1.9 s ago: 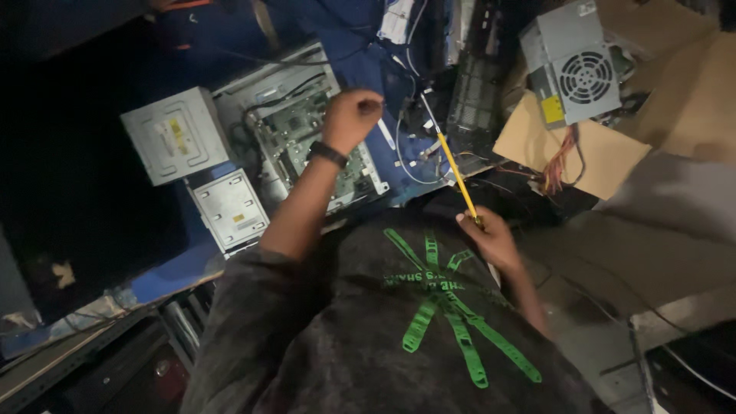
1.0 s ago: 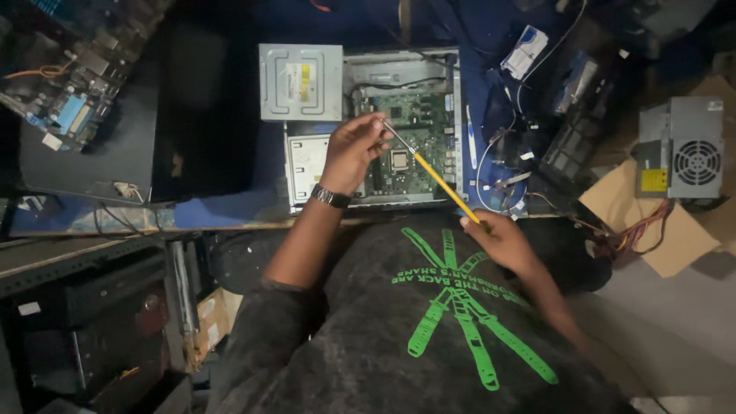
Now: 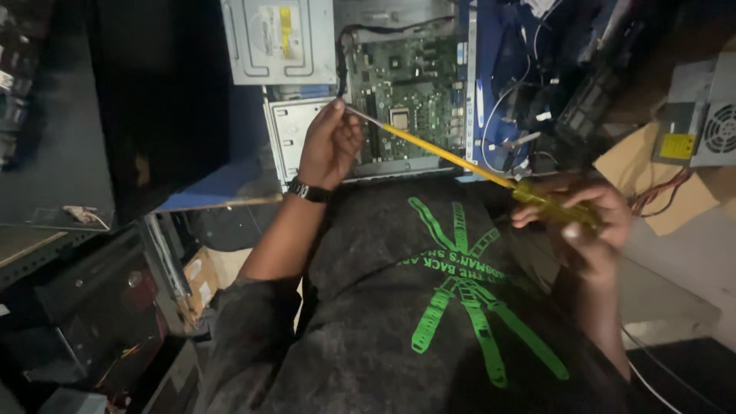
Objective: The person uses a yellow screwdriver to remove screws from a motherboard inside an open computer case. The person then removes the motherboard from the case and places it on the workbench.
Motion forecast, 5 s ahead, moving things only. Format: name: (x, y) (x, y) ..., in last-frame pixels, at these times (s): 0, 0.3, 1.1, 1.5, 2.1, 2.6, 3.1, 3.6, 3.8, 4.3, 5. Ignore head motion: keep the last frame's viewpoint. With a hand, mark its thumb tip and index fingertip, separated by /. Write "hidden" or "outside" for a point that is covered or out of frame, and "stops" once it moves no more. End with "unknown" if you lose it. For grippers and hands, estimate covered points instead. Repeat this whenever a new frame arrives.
yellow screwdriver: (471, 168) (514, 188) (493, 140) (442, 32) (431, 35) (430, 38) (429, 38) (422, 34) (408, 24) (421, 6) (404, 8)
small screw: (345, 107) (381, 127) hidden hidden hidden hidden hidden hidden hidden hidden hidden
left hand: (337, 105)/(342, 106) (374, 124)/(377, 125) (420, 127)/(428, 106) (401, 52)/(404, 40) (395, 51)/(396, 44) (389, 56)/(394, 49) (391, 56)/(393, 49) (407, 53)/(405, 36) (403, 31)/outside (434, 24)/outside (420, 9)/outside
right hand: (567, 223)/(562, 199) (605, 249)/(607, 232) (519, 163)/(532, 146) (433, 45)/(447, 24) (417, 45)/(427, 21) (416, 49)/(425, 29) (414, 53)/(423, 33) (389, 43)/(423, 12) (436, 47)/(420, 12) (428, 2)/outside (419, 18)/(410, 3)

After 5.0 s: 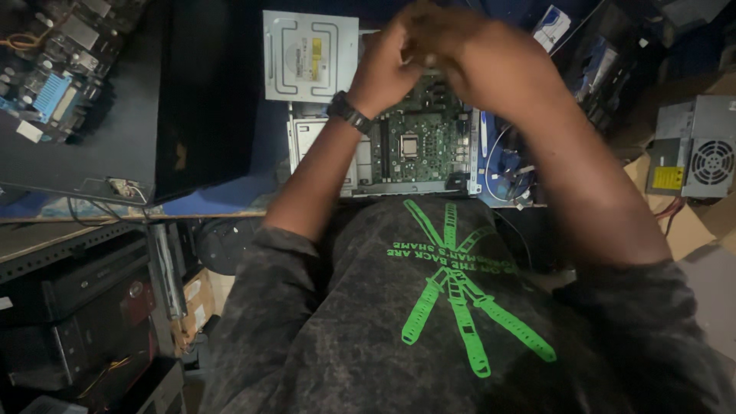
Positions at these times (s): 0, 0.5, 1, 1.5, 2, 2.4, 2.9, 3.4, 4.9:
yellow screwdriver: (421, 52) (435, 50) (428, 69) (452, 204) (477, 196) (480, 203) (470, 191) (432, 168) (429, 181)
small screw: hidden hidden hidden hidden hidden hidden hidden (391, 98) (363, 127)
left hand: (433, 56)/(431, 10) (433, 61)/(443, 38) (426, 87)/(425, 61) (448, 187)/(463, 181) (417, 109)/(421, 103) (411, 117)/(413, 114) (428, 124)/(425, 119) (385, 104)/(387, 92) (357, 131)/(361, 122)
right hand: (434, 57)/(427, 46) (458, 62)/(439, 45) (446, 77)/(446, 56) (448, 231)/(451, 225) (460, 248)/(460, 247) (461, 258)/(460, 256) (459, 249)/(457, 247) (455, 220)/(456, 215) (466, 227)/(471, 212)

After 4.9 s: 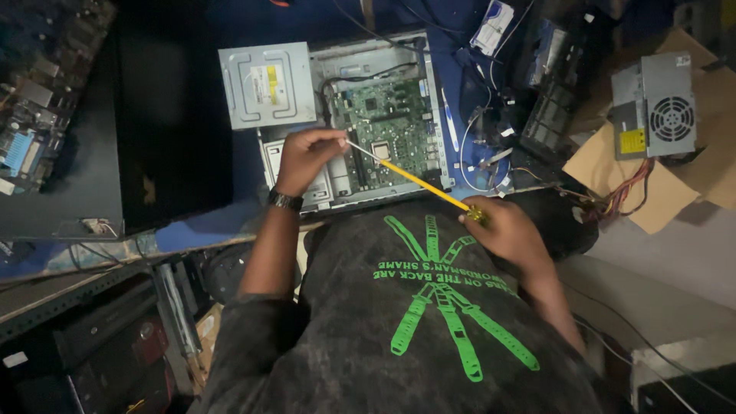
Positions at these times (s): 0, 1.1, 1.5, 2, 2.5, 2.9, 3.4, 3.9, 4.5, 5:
yellow screwdriver: (417, 182) (468, 236) (473, 233) (465, 230) (457, 236) (455, 233) (473, 224) (563, 123) (528, 43) (530, 39)
small screw: (346, 140) (374, 219) hidden hidden hidden hidden hidden hidden hidden hidden
left hand: (341, 145)/(344, 136) (366, 219)/(373, 214) (371, 227)/(379, 221) (369, 235)/(384, 214) (373, 236)/(381, 219) (377, 229)/(385, 214) (366, 214)/(359, 217) (386, 209)/(370, 217) (400, 197)/(385, 206) (401, 195)/(388, 204)
right hand: (461, 222)/(464, 206) (534, 267)/(528, 255) (527, 261)/(525, 239) (510, 264)/(508, 240) (496, 269)/(495, 247) (494, 268)/(491, 248) (514, 254)/(514, 233) (622, 145)/(660, 108) (559, 39)/(565, 9) (551, 32)/(554, 18)

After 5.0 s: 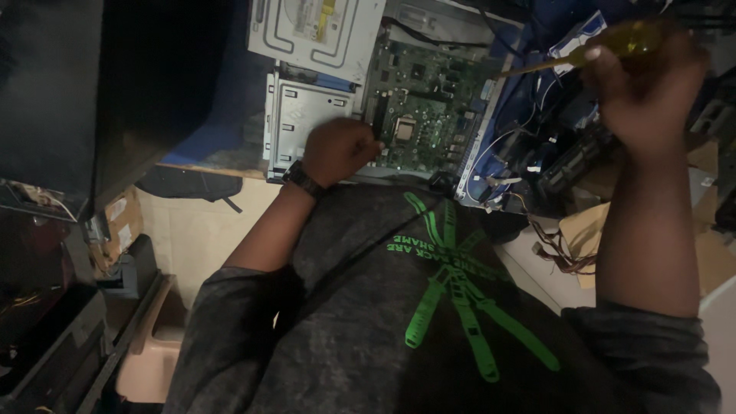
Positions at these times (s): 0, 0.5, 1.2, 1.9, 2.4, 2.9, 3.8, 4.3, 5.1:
yellow screwdriver: (581, 56) (580, 61) (581, 60) (572, 67) (572, 14) (571, 12) (575, 17) (559, 23) (526, 14)
left hand: (381, 148)/(364, 151) (382, 146)/(363, 150) (382, 143)/(364, 149) (411, 133)/(407, 119) (580, 21)/outside (580, 32)/(584, 14) (579, 37)/outside (563, 28)/(592, 11) (526, 19)/(545, 10)
right hand: (602, 60)/(614, 49) (602, 61)/(610, 49) (606, 59)/(613, 46) (583, 57)/(609, 58) outside (582, 7)/(622, 0) (604, 20)/(627, 9) (590, 63)/(600, 52) outside

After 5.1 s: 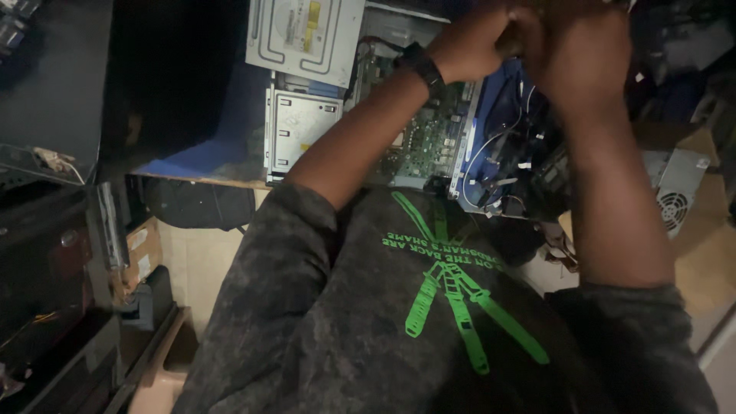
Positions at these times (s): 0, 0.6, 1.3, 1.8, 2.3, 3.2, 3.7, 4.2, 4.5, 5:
yellow screwdriver: (514, 37) (508, 94) (402, 191) (398, 206) (355, 189) (347, 154) (305, 119) (319, 113) (328, 108) (323, 102)
CPU cooler with black fan: hidden hidden (478, 127) (478, 127) (478, 125) (501, 112) (472, 142) (423, 137) (403, 128) (397, 120)
left hand: (516, 43)/(534, 34) (452, 82)/(448, 75) (391, 184)/(392, 181) (375, 201)/(372, 192) (341, 197)/(333, 187) (327, 176)/(324, 171) (303, 155)/(299, 157) (311, 153)/(308, 150) (319, 150)/(312, 146) (322, 145)/(314, 143)
right hand: (528, 18)/(539, 13) (551, 112)/(561, 107) (406, 204)/(410, 199) (441, 174)/(449, 164) (465, 121)/(470, 102) (477, 133)/(527, 99) (480, 169)/(482, 128) (418, 163)/(442, 110) (408, 153)/(409, 98) (406, 144)/(398, 96)

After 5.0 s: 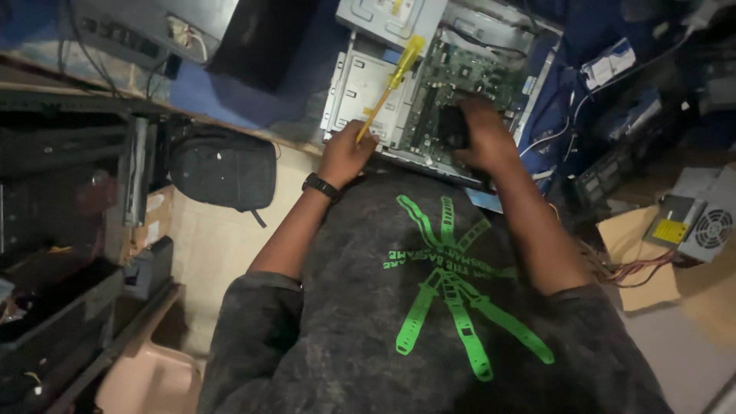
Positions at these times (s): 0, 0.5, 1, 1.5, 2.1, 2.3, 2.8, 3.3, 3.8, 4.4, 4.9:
yellow screwdriver: (385, 95) (391, 96) (392, 96) (392, 98) (399, 99) (401, 100) (472, 123) (568, 170) (527, 164) (518, 163) (514, 157)
left hand: (376, 138)/(367, 135) (378, 138)/(370, 137) (378, 139)/(370, 138) (379, 140)/(370, 137) (385, 145)/(375, 140) (385, 143)/(377, 137) (418, 143)/(419, 143) (517, 170)/(514, 164) (491, 161)/(492, 155) (483, 161)/(488, 154) (488, 166)/(502, 154)
right hand: (457, 153)/(460, 103) (457, 153)/(458, 100) (455, 153)/(457, 95) (454, 158)/(458, 105) (456, 155)/(460, 101) (453, 162)/(458, 100) (520, 106)/(530, 74) (582, 180)/(641, 157) (536, 176)/(571, 154) (520, 180)/(554, 160) (524, 190)/(544, 164)

